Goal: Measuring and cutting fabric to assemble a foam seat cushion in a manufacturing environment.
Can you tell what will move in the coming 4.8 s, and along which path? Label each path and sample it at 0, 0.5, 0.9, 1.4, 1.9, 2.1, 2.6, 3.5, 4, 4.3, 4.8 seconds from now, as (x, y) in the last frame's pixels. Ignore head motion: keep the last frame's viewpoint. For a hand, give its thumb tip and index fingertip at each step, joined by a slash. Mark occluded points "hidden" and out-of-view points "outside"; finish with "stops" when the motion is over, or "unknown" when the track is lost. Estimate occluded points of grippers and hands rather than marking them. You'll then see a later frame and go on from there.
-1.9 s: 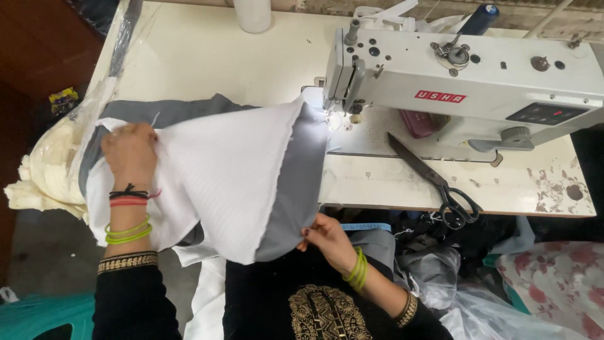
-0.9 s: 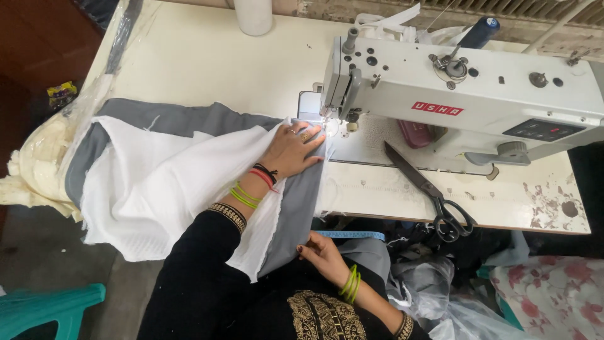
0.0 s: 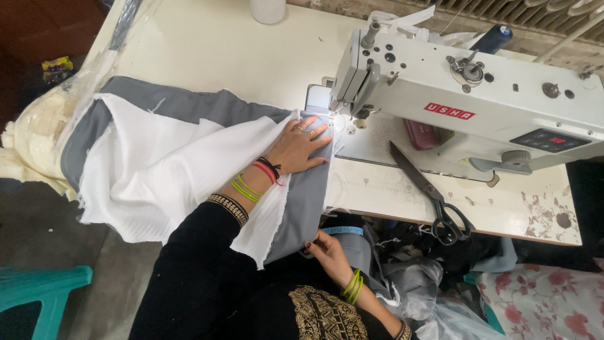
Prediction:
grey-bordered white fabric cover: (193, 165) (193, 163) (200, 160) (198, 159) (199, 151) (203, 147) (205, 150) (201, 130) stops
left hand: (325, 161)/(329, 139) (326, 146)/(330, 128) (329, 182)/(329, 160) (318, 195)/(328, 176) (320, 165)/(329, 150) (320, 156)/(329, 142) (282, 178)/(287, 156) (231, 137)/(222, 121) (289, 176)/(277, 178) (297, 181)/(291, 180) (297, 182)/(293, 184)
right hand: (308, 244)/(303, 240) (314, 235)/(313, 238) (327, 239)/(328, 243) (325, 243)/(323, 233) (329, 242)/(327, 231) (330, 242)/(328, 233) (340, 243)/(338, 234) (326, 243)/(324, 236) (334, 217)/(334, 199) (333, 190)/(340, 166) (317, 203)/(324, 189)

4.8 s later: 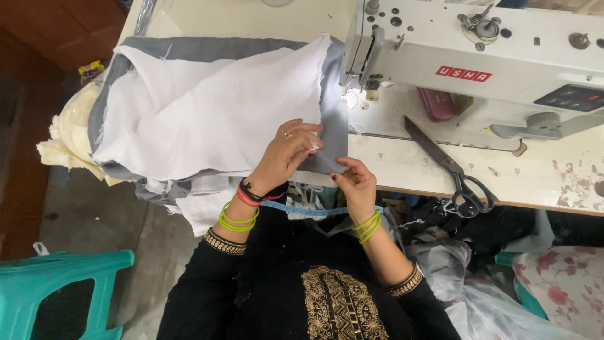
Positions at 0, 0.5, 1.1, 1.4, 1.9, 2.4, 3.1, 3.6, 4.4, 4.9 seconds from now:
grey-bordered white fabric cover: (219, 109) (216, 111) (216, 112) (220, 113) (219, 111) (217, 113) (215, 112) (211, 109) (215, 85) (218, 77)
left hand: (310, 152)/(306, 153) (309, 167)/(307, 164) (315, 153)/(302, 142) (327, 188)/(329, 184) (325, 180)/(327, 181) (321, 179)/(322, 177) (322, 190)/(322, 186) (316, 189)/(323, 182) (325, 137)/(333, 135) (331, 118)/(335, 117)
right hand: (332, 176)/(338, 162) (338, 182)/(343, 179) (334, 187)/(338, 184) (336, 188)/(340, 182) (353, 187)/(353, 182) (335, 182)/(334, 175) (335, 188)/(335, 184) (338, 189)/(335, 181) (372, 170)/(371, 163) (367, 132)/(363, 124)

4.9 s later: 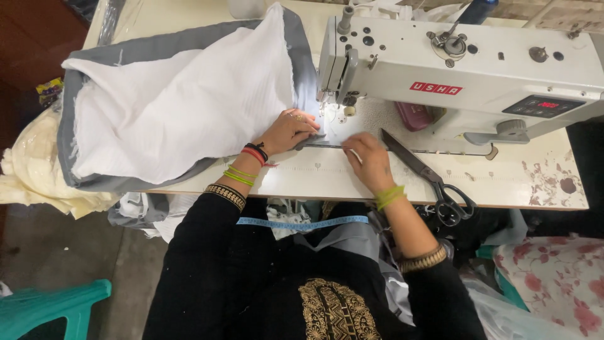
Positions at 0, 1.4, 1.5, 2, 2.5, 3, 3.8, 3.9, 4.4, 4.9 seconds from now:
left hand: (310, 137)/(314, 136) (310, 138)/(313, 139) (312, 139)/(313, 139) (314, 145)/(312, 135) (304, 140)/(307, 136) (303, 140)/(310, 136) (302, 139)/(310, 141) (302, 138)/(313, 138) (302, 133)/(315, 130) (302, 114)/(314, 113)
right hand: (347, 152)/(343, 144) (329, 139)/(325, 137) (329, 140)/(326, 138) (330, 133)/(328, 131) (329, 134)/(325, 131) (327, 132)/(324, 129) (326, 135)/(322, 135) (329, 137)/(322, 136) (339, 148)/(331, 144) (402, 197)/(400, 187)

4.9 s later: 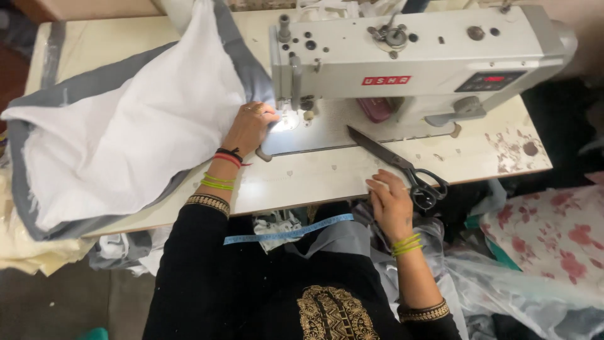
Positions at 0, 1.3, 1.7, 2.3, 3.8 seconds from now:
grey-bordered white fabric cover: (142, 127) hidden hidden (118, 126) outside
large black scissors: (399, 164) (378, 191) (350, 198) (303, 170) (352, 193)
right hand: (372, 190)/(369, 180) (387, 238)/(386, 232) (364, 244)/(361, 250) (331, 177)/(314, 199) (318, 223)/(306, 211)

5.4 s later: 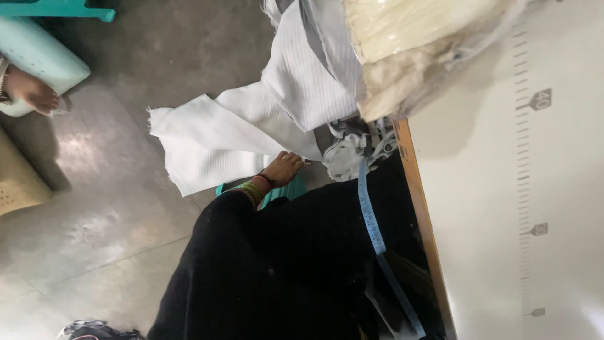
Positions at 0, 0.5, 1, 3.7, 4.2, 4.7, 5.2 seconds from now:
blue measuring tape: (377, 246) (377, 246) (377, 246) (377, 246) (377, 246) (368, 231) (380, 243)
white rectangular fabric sheet: (231, 137) (212, 138) (235, 166) hidden outside outside outside
left hand: (296, 171)/(301, 163) (277, 155)/(278, 155) (248, 169)/(246, 161) unknown

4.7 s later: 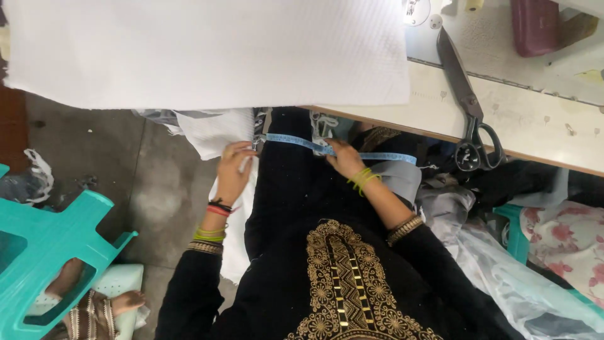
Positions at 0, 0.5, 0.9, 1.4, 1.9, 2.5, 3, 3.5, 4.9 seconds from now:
blue measuring tape: (328, 150) (321, 140) (312, 114) (297, 56) (357, 62) (293, 64) (280, 45) (294, 47) (282, 52)
white rectangular fabric sheet: (208, 47) (208, 47) (208, 47) (224, 48) (264, 12) (238, 35) stops
left hand: (249, 159)/(253, 153) (282, 161)/(283, 149) (172, 166)/(184, 155) (60, 115)/(71, 108) (218, 51)/(216, 49) (103, 92)/(103, 97) (72, 88)/(72, 92) (141, 110)/(124, 105) (76, 89)/(73, 85)
right hand: (327, 155)/(325, 140) (331, 149)/(324, 137) (382, 108)/(376, 113) (448, 42)/(440, 45) (417, 55)/(407, 65) (378, 50)/(373, 63) (390, 33)/(385, 44) (387, 40)/(382, 51) (381, 43)/(378, 51)

